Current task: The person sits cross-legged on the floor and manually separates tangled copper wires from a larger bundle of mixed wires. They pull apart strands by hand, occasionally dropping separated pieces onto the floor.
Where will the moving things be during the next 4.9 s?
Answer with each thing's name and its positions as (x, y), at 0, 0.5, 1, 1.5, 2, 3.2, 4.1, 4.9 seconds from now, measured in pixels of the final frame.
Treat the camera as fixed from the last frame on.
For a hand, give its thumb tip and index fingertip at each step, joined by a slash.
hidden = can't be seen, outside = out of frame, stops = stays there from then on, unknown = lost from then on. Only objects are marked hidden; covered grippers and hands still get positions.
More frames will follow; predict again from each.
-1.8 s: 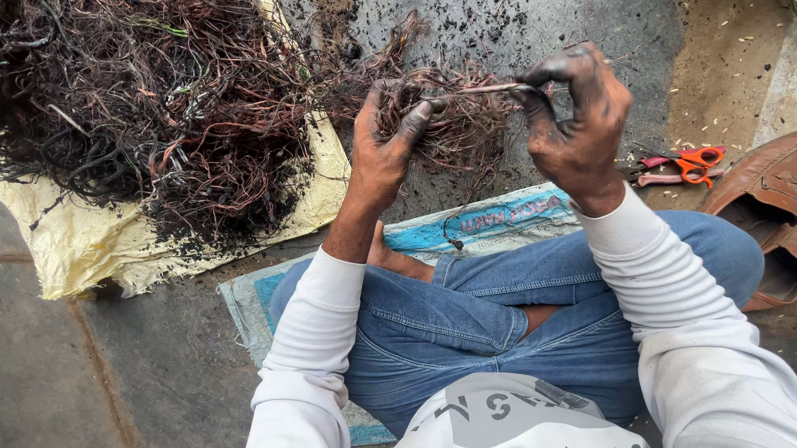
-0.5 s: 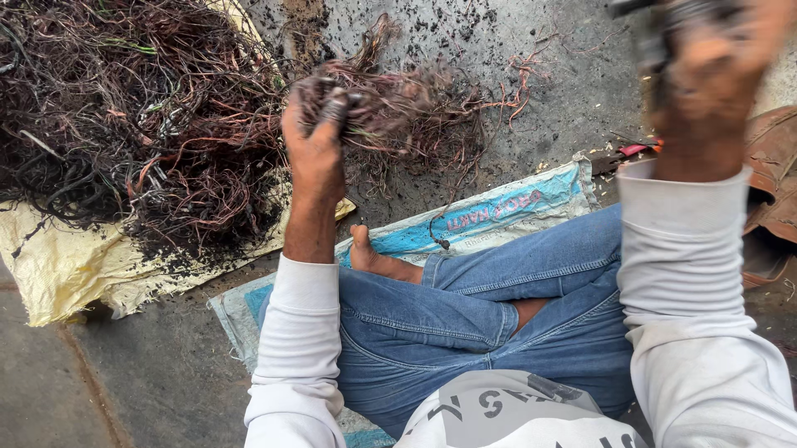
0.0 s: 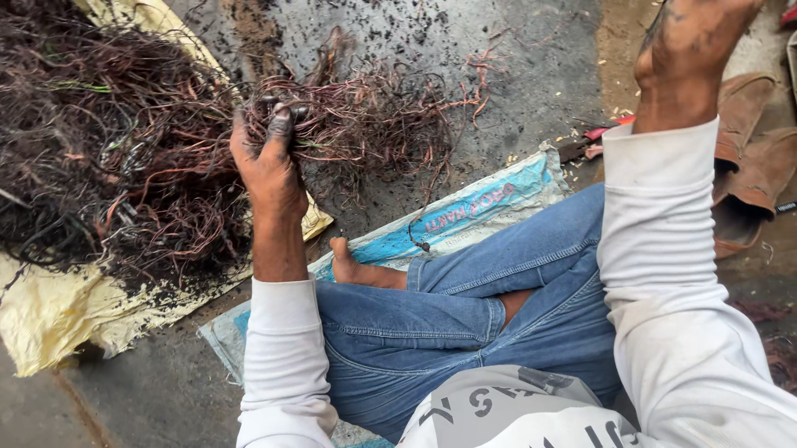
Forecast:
small tangled copper wire bundle: (336, 122) (353, 121) (357, 135) (360, 141) (366, 144) (374, 152) (373, 144) (373, 144)
left hand: (283, 113)/(264, 92) (296, 114)/(282, 91) (322, 125)/(315, 100) (346, 146)/(337, 110) (347, 143)/(327, 116) (349, 147)/(347, 126) (333, 136)/(326, 98) (332, 129)/(318, 100)

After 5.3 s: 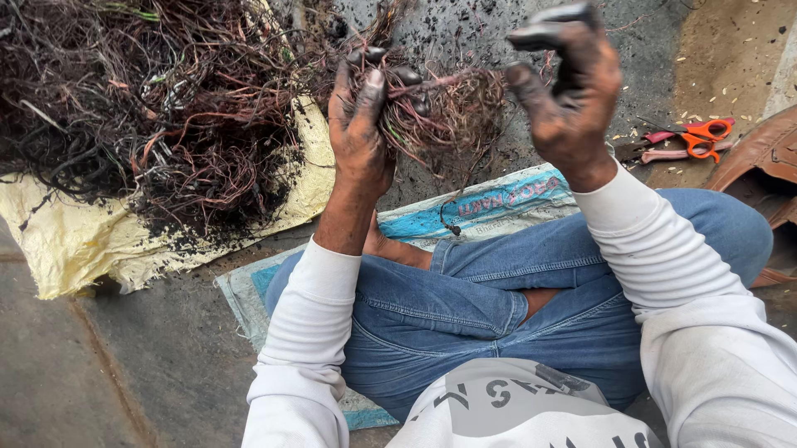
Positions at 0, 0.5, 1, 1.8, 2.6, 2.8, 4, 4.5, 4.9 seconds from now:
small tangled copper wire bundle: (430, 109) (414, 104) (407, 103) (398, 94) (393, 96) (393, 93) (400, 93) (400, 92) (396, 88)
left hand: (373, 81)/(369, 52) (335, 70)/(341, 49) (329, 70)/(343, 49) (322, 73)/(344, 57) (316, 72)/(311, 59) (322, 70)/(310, 53) (324, 73)/(293, 58) (331, 78)/(296, 60) (329, 72)/(296, 61)
right hand: (505, 68)/(515, 49) (523, 54)/(508, 35) (482, 76)/(475, 72) (435, 153)/(427, 131) (483, 127)/(483, 110) (498, 98)/(496, 94) (499, 101)/(503, 66) (480, 89)/(490, 96) (452, 120)/(457, 83)

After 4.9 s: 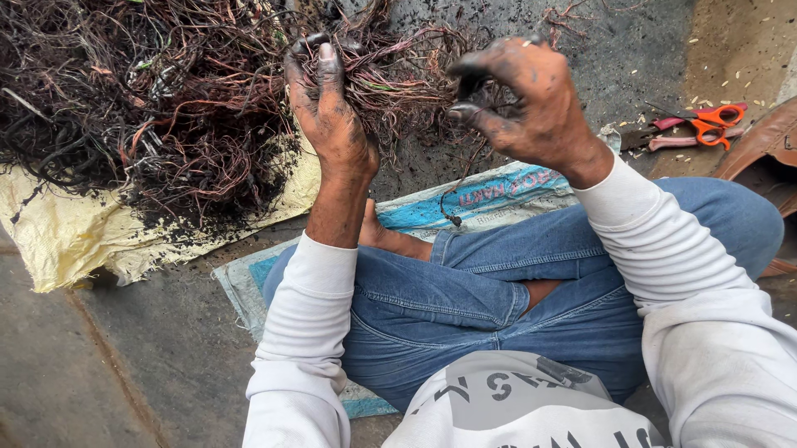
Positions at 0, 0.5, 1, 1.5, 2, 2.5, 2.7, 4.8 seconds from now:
small tangled copper wire bundle: (396, 81) (397, 80) (410, 90) (396, 93) (395, 82) (378, 102) (382, 90) outside
left hand: (328, 64)/(296, 55) (324, 64)/(295, 48) (401, 95)/(373, 43) (435, 101)/(371, 47) (352, 61)/(318, 27) (381, 116)/(377, 73) (360, 101)/(315, 30) outside
right hand: (452, 112)/(456, 74) (482, 91)/(493, 76) (445, 151)/(461, 37) (460, 127)/(442, 84) (491, 82)/(508, 16) (443, 153)/(430, 105) (469, 119)/(468, 90) outside

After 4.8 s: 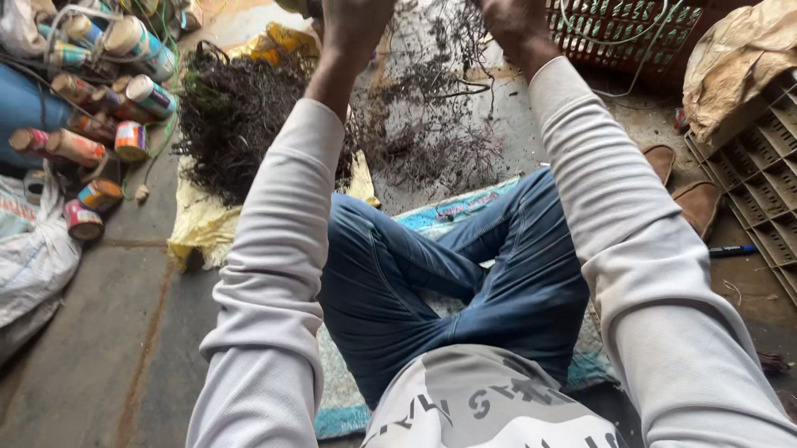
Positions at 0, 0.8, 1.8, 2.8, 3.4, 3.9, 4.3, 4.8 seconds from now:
small tangled copper wire bundle: (417, 19) (402, 22) (390, 46) (389, 57) (392, 72) (390, 63) (421, 76) (434, 85)
left hand: outside outside (355, 16)/(365, 12) (380, 50)/(391, 44) (378, 55)/(375, 34) (380, 27)/(361, 0) (405, 77)/(414, 60) (414, 108)/(428, 68)
right hand: outside/(485, 4) outside (427, 65)/(438, 67) (391, 111)/(434, 21) (416, 101)/(415, 77) (427, 93)/(429, 83) (438, 73)/(444, 59) (433, 73)/(447, 52)

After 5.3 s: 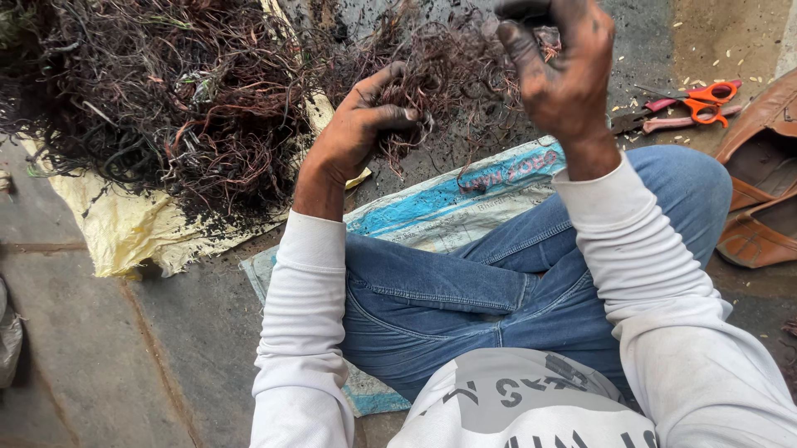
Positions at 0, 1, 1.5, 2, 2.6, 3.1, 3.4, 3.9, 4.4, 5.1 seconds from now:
small tangled copper wire bundle: (436, 85) (435, 91) (445, 95) (445, 97) (443, 97) (450, 100) (450, 98) (448, 99) (448, 92) (442, 100)
left hand: (407, 112)/(403, 67) (424, 117)/(416, 79) (427, 124)/(418, 86) (424, 124)/(421, 98) (418, 128)/(419, 102) (423, 133)/(415, 93) (420, 134)/(412, 94) (419, 130)/(413, 92) (415, 121)/(412, 90) (418, 131)/(415, 91)
right hand: (502, 26)/(508, 14) (485, 48)/(480, 39) (509, 23)/(516, 16) (557, 18)/outside (504, 61)/outside (502, 39)/(501, 30) (516, 27)/(505, 30) (535, 18)/(509, 23) (531, 31)/(531, 17) (497, 52)/outside

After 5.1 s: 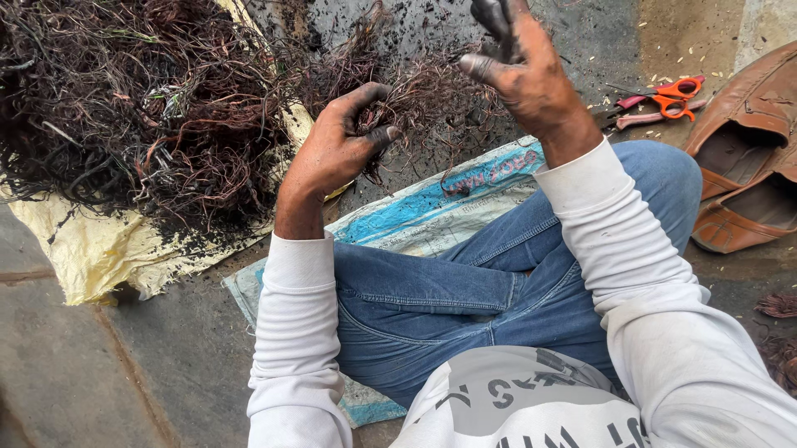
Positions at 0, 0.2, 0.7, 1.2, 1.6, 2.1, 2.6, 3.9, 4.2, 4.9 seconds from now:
small tangled copper wire bundle: (423, 100) (422, 98) (424, 95) (423, 93) (429, 90) (427, 89) (426, 88) (412, 90) (401, 110) (403, 117)
left hand: (401, 132)/(395, 92) (398, 132)/(398, 94) (394, 125)/(390, 87) (395, 124)/(390, 88) (392, 127)/(383, 87) (389, 125)/(382, 85) (386, 124)/(375, 83) (385, 128)/(378, 88) (404, 151)/(397, 89) (408, 152)/(406, 99)
right hand: (475, 49)/outside (468, 63)/(455, 26) (481, 44)/(467, 44) (492, 27)/(483, 22) (493, 28)/(500, 21) (509, 28)/(496, 18) (482, 42)/(481, 38) (492, 34)/(505, 10) (418, 118)/(406, 58) (419, 95)/(421, 79)

